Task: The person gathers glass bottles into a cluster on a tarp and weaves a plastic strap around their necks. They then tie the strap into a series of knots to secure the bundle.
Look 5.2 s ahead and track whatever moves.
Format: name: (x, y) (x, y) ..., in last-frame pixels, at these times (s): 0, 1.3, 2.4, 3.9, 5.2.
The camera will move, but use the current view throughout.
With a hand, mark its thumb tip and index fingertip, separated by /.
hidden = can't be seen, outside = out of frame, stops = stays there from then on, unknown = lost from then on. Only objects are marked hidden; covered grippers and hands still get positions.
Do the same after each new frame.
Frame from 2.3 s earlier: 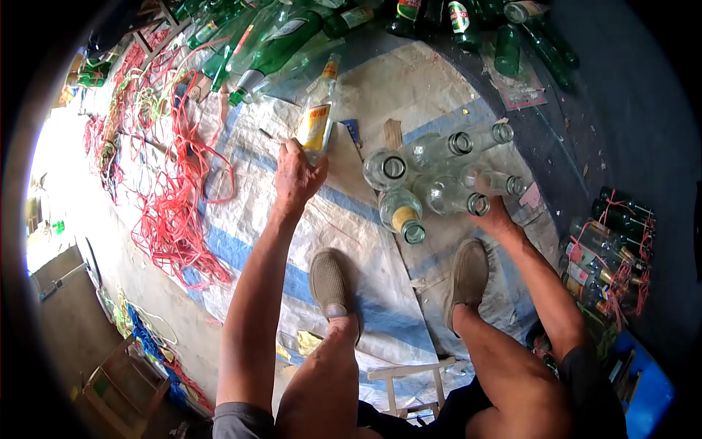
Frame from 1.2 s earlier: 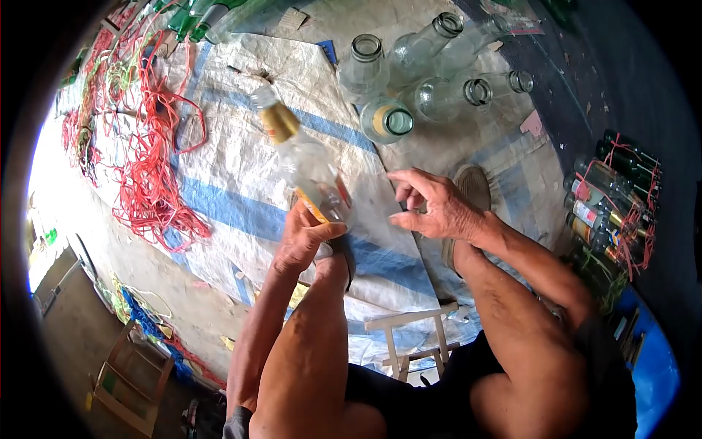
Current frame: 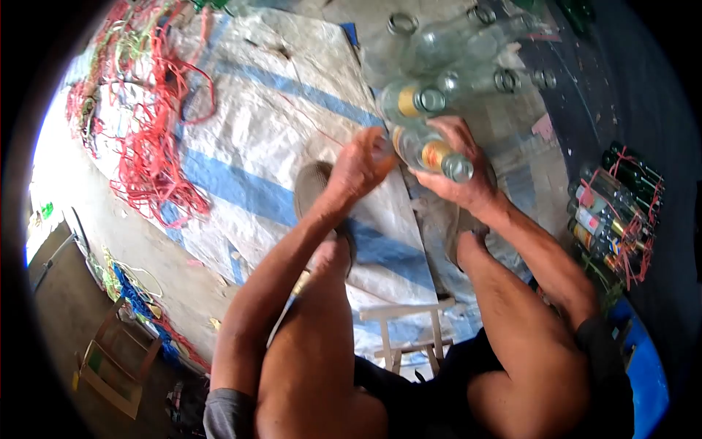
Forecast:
clear glass bottle with orange-yellow labels: (422, 148) (436, 129) (433, 145) (436, 152) (430, 147)
clear glass bottle with gold neck foil: outside outside outside outside (170, 103)
left hand: (391, 158)/(382, 132) (377, 139)/(373, 130) (225, 48)/(234, 51) outside (150, 172)/(160, 151)
right hand: (421, 171)/(432, 121) (424, 159)/(433, 116) (434, 147)/(435, 120) (433, 157)/(439, 142) (438, 156)/(441, 134)

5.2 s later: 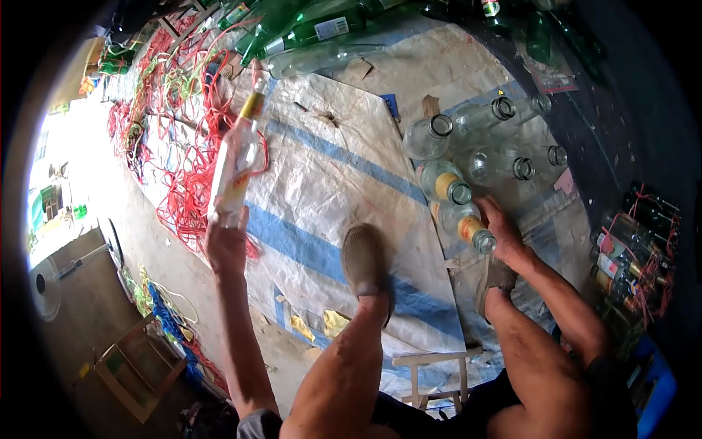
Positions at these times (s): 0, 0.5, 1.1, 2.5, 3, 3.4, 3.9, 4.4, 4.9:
clear glass bottle with gold neck foil: (235, 165) (325, 271) (477, 294) (513, 218) (509, 211) stops
unlabelled clear glass bottle: (313, 59) (313, 59) (313, 59) (313, 59) (313, 59) (313, 59) (315, 74) (307, 97) (358, 239)
left hand: (211, 219)/(220, 201) (276, 299)/(285, 268) (415, 297)/(424, 266) (421, 280)/(421, 266) (366, 161)/(364, 148) (367, 92)/(365, 67) (361, 75)/(369, 63) (319, 104)/(315, 86) (367, 261)/(366, 237)
right hand: (469, 222)/(472, 202) (430, 319)/(422, 281) (516, 305)/(515, 280) (503, 225)/(519, 200) (500, 237)/(515, 191) (508, 240)/(521, 188) (517, 255)/(521, 208) (502, 280)/(503, 251) (465, 311)/(462, 281)

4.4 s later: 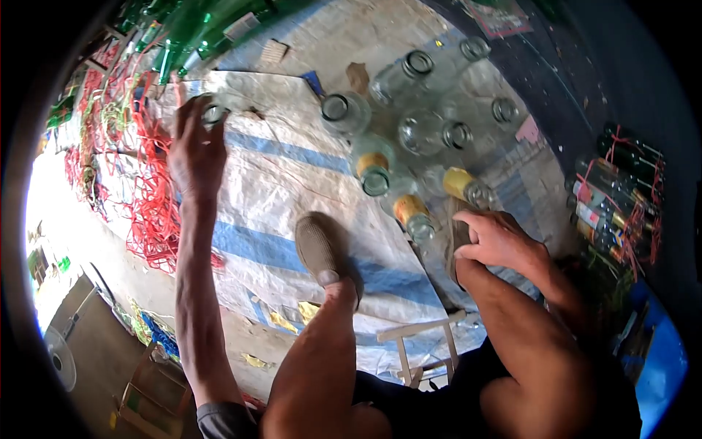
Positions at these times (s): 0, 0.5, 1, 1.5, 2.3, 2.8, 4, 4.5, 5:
unlabelled clear glass bottle: (215, 104) (290, 241) (397, 265) (475, 252) (508, 164) (508, 156) (498, 151) stops
left hand: (221, 113)/(212, 96) (301, 267)/(288, 247) (392, 306)/(410, 284) (432, 291)/(440, 263) (390, 252)/(393, 236) (381, 245)/(377, 237) outside outside outside
right hand: (463, 253)/(460, 220) (423, 295)/(414, 263) (412, 295)/(393, 258) (470, 264)/(478, 235) (491, 169)/(502, 141) (496, 169)/(504, 137) (513, 177)/(510, 130) (515, 169)/(518, 132) (516, 166)/(517, 139)

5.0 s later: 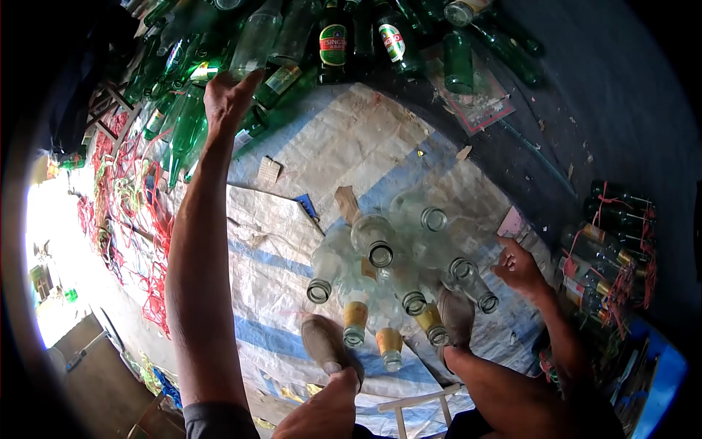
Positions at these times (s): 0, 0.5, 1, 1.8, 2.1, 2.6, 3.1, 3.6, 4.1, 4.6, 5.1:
unlabelled clear glass bottle: (256, 42) (235, 111) (387, 374) (535, 348) (523, 290) (529, 274) (526, 277) stops
pink-red plastic strap: (211, 270) (211, 270) (211, 270) (211, 270) (211, 270) (211, 270) (216, 264) (185, 262) (173, 241) (176, 231) (183, 245)
left hand: (259, 76)/(244, 82) (217, 155)/(232, 143) outside/(316, 399) (320, 385)/(323, 376) (241, 304)/(231, 293) (236, 292)/(226, 277) (227, 293)/(225, 287) (193, 313)/(188, 310) (177, 346)/(178, 344) (173, 364)/(173, 363) (179, 284)/(176, 276)
right hand: (494, 269)/(496, 240) (543, 235)/(543, 216) outside/(560, 318) (553, 361)/(563, 335) (558, 298)/(568, 284) (557, 276)/(560, 266) stops

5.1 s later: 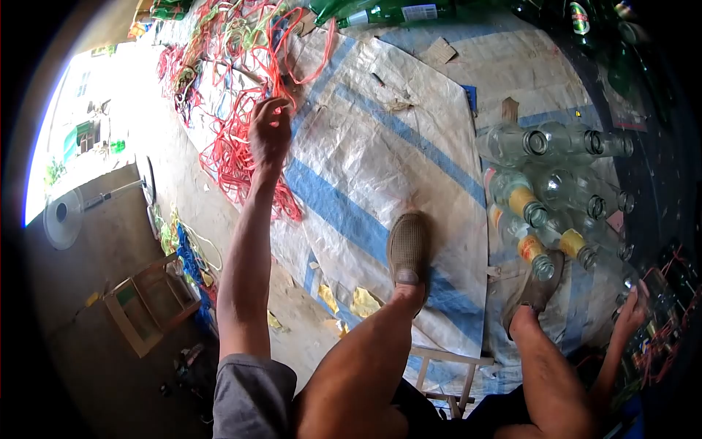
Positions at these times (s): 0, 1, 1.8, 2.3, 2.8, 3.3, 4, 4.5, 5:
unlabelled clear glass bottle: (616, 274) (616, 272) (610, 329) stops
pink-red plastic strap: (290, 93) (346, 145) (340, 273) (444, 409) outside outside (540, 420) outside (572, 435)
left hand: (287, 109)/(287, 99) (395, 212)/(395, 205) outside outside outside outside outside outside outside
right hand: (637, 288)/(638, 282) (624, 292)/(632, 284) (611, 391)/(624, 375) outside unknown

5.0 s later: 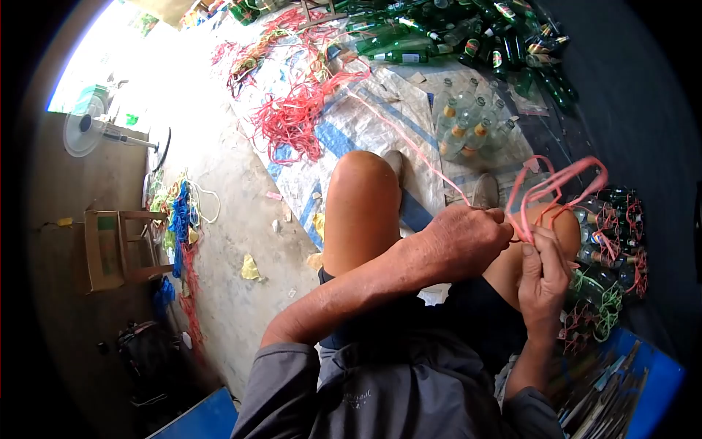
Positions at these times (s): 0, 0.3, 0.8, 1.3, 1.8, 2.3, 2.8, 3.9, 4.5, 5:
pink-red plastic strap: (537, 195) (509, 226) (599, 239) (556, 197) (558, 246) (589, 223) (489, 212) (621, 242) (512, 136) (478, 129)
left hand: (498, 245)/(493, 240) (491, 235)/(487, 229) (432, 155)/(429, 153) (484, 232)/(484, 225) (465, 213)/(459, 208) (441, 195)/(445, 191) (434, 203)/(434, 200) (345, 119)/(348, 117) (371, 96)/(373, 97) (445, 89)/(448, 89)
right hand: (532, 241)/(528, 228) (524, 252)/(524, 256) (658, 302)/(653, 299) (552, 243)/(549, 228) (590, 271)/(578, 267) (589, 283)/(581, 255) (483, 230)/(474, 229) (665, 306)/(655, 325) (536, 155)/(525, 144) (501, 112)/(480, 124)

